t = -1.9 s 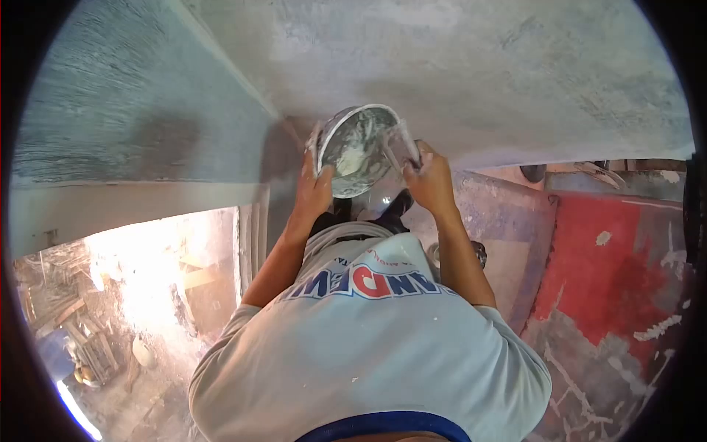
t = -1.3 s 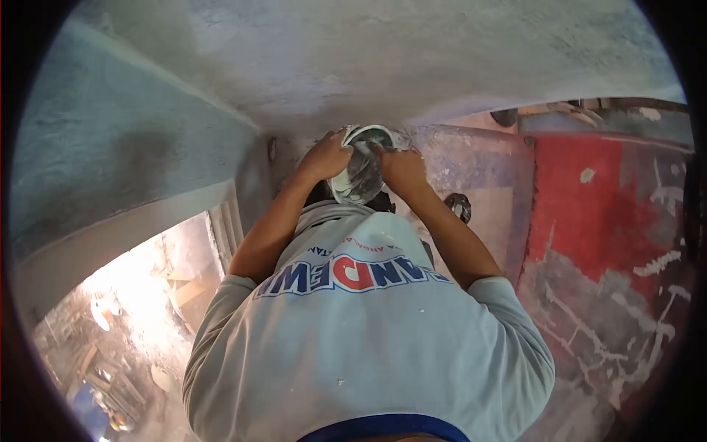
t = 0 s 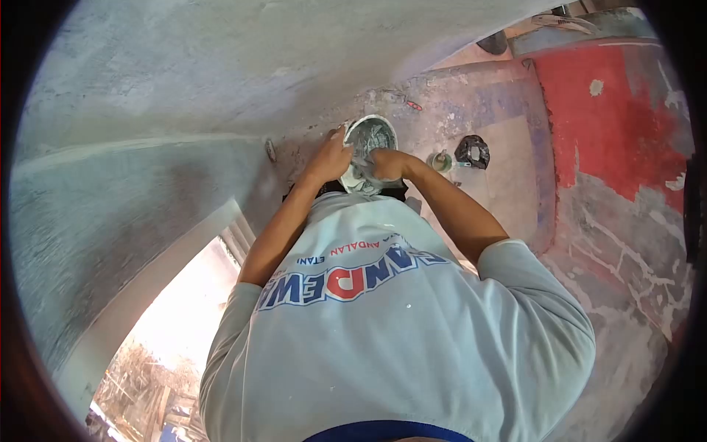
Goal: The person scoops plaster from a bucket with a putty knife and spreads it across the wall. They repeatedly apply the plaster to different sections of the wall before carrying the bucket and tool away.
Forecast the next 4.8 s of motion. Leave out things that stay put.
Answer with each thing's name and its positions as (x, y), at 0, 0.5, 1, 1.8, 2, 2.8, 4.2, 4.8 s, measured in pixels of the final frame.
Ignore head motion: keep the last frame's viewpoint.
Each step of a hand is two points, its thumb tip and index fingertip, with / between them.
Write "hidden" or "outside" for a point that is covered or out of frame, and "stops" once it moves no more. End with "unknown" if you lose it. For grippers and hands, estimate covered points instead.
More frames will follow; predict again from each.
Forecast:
small white plaster bucket: (369, 154) (367, 157) (345, 149) (294, 147) (296, 145) (292, 148) (258, 170) (249, 175)
wide putty knife: (363, 166) (367, 171) (420, 107) hidden outside outside outside outside
left hand: (348, 146)/(340, 127) (344, 148)/(336, 132) (315, 148)/(310, 137) (271, 173)/(276, 159) (281, 179)/(282, 169) (269, 174)/(275, 158) (236, 201)/(243, 185) (228, 207)/(234, 189)
right hand: (378, 175)/(373, 171) (372, 179)/(365, 177) (433, 112)/(423, 96) unknown

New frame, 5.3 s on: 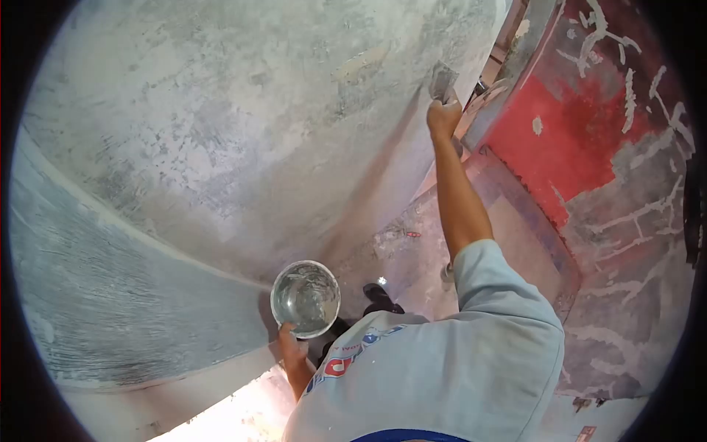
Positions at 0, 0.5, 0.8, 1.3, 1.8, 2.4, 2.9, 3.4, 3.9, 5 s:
wide putty knife: (443, 83) (390, 107) (382, 56) (409, 79) (390, 114) (336, 132) (273, 177) (247, 166) (343, 103) (335, 113)
right hand: (438, 95)/(438, 88) (383, 124)/(388, 115) (380, 83)/(385, 68) (404, 96)/(402, 86) (380, 130)/(384, 118) (331, 154)/(335, 141) (287, 187)/(283, 170) (263, 174)/(250, 158) (331, 116)/(338, 99) (348, 124)/(347, 115)

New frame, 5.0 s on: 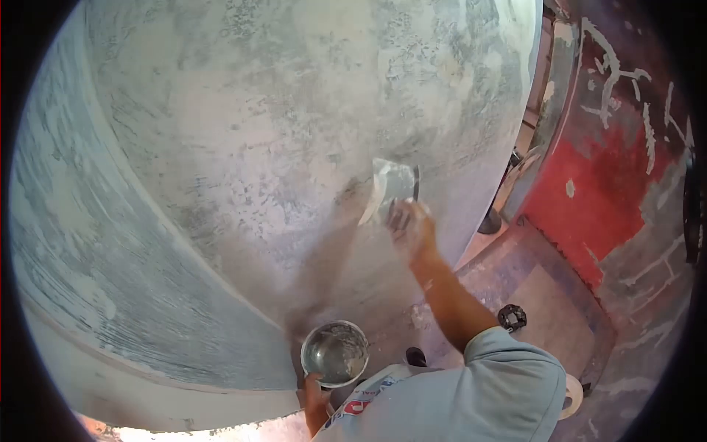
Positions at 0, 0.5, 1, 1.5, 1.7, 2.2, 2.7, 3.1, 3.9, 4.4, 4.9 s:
wide putty knife: (392, 191) (379, 142) (429, 95) (413, 146) (404, 123) (428, 78) (417, 153) (402, 197) (382, 195) (358, 205) (344, 223)
left hand: (328, 387)/(321, 374) (325, 382)/(325, 371) (323, 374)/(327, 366) (321, 373)/(324, 363) (324, 372)/(326, 363) (325, 371)/(328, 363) (326, 377)/(327, 365) (324, 374)/(327, 364) (342, 383)/(329, 370) (330, 369)/(327, 360) (324, 371)/(325, 360)
right hand: (403, 201)/(402, 194) (399, 158)/(384, 147) (434, 123)/(428, 108) (420, 170)/(414, 153) (413, 143)/(407, 130) (437, 102)/(426, 86) (430, 164)/(419, 151) (410, 212)/(405, 196) (394, 201)/(387, 184) (388, 210)/(377, 192) (362, 234)/(355, 215)

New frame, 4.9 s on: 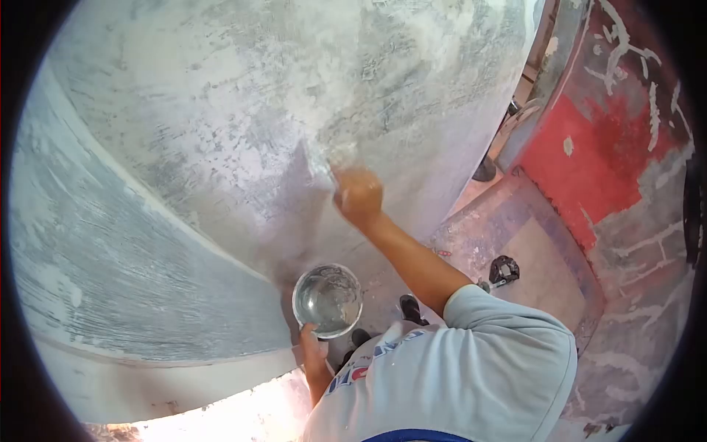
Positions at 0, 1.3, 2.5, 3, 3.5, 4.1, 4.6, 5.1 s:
small white plaster bucket: (327, 301) (324, 306) (324, 311) (333, 314) stops
wide putty knife: (326, 164) (343, 64) (403, 88) (301, 235) (374, 191) (306, 180) (377, 114) (306, 73)
left hand: (315, 324)/(315, 312) (311, 328)/(311, 317) (313, 335)/(311, 328) (319, 341)/(317, 331) (317, 334)/(317, 327) (313, 338)/(311, 331) (314, 338)/(313, 331) (319, 344)/(313, 336)
right hand: (347, 175)/(339, 154) (361, 91)/(355, 74) (396, 117)/(397, 98) (315, 244)/(305, 238) (374, 199)/(375, 192) (315, 192)/(311, 173) (371, 143)/(371, 134) (327, 93)/(314, 76)

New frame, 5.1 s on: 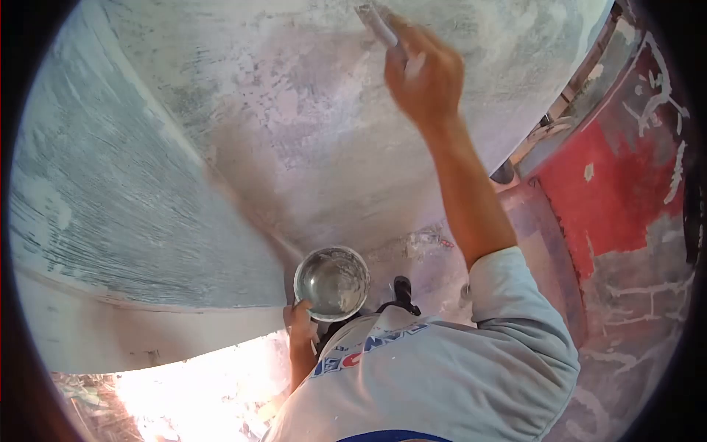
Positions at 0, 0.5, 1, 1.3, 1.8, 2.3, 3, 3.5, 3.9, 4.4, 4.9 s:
small white plaster bucket: (331, 284) (333, 282) (334, 280) (332, 279) (339, 264) (382, 258) (426, 261) (414, 255) (396, 261) (379, 269) (367, 285)
wide putty knife: (377, 22) (345, 170) (339, 107) (399, 56) (399, 155) (388, 258) (422, 286) (428, 246) (421, 180) outside (346, 149)
left hand: (312, 311)/(308, 302) (312, 300)/(314, 293) (311, 296)/(314, 290) (311, 297)/(312, 288) (313, 282)/(314, 274) (359, 253)/(351, 240) (413, 243)/(397, 241) (391, 248)/(384, 246) (373, 257)/(371, 258) (352, 268)/(349, 264) (337, 286)/(334, 283)
right hand: (394, 48)/(385, 27) (365, 173)/(357, 170) (357, 116)/(340, 106) (421, 80)/(408, 68) (396, 177)/(391, 166) (404, 263)/(397, 254) (437, 288)/(426, 284) (441, 248)/(435, 243) (434, 176)/(425, 165) outside (354, 152)/(333, 142)

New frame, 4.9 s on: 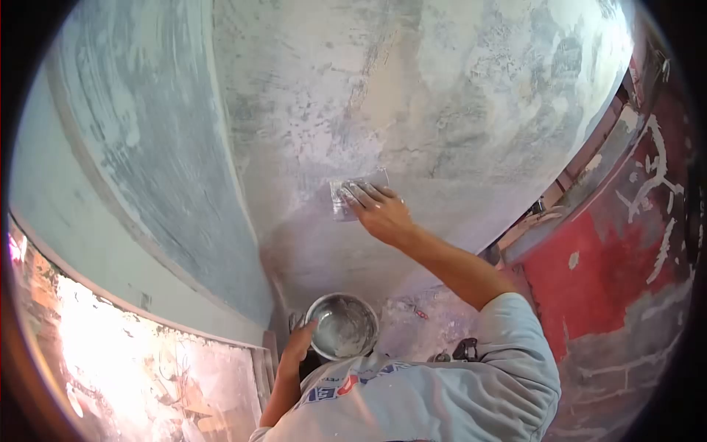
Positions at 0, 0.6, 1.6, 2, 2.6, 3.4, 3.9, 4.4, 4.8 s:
wide putty knife: (358, 194) (358, 128) (359, 214) (455, 111) (447, 97) (371, 187) (338, 227) (326, 187) (395, 111)
right hand: (364, 199)/(349, 186) (371, 133)/(362, 122) (368, 221)/(356, 209) (443, 115)/(441, 112) (441, 101)/(437, 97) (423, 87)/(416, 68) (346, 232)/(331, 221) (345, 189)/(330, 181) (400, 128)/(390, 122)

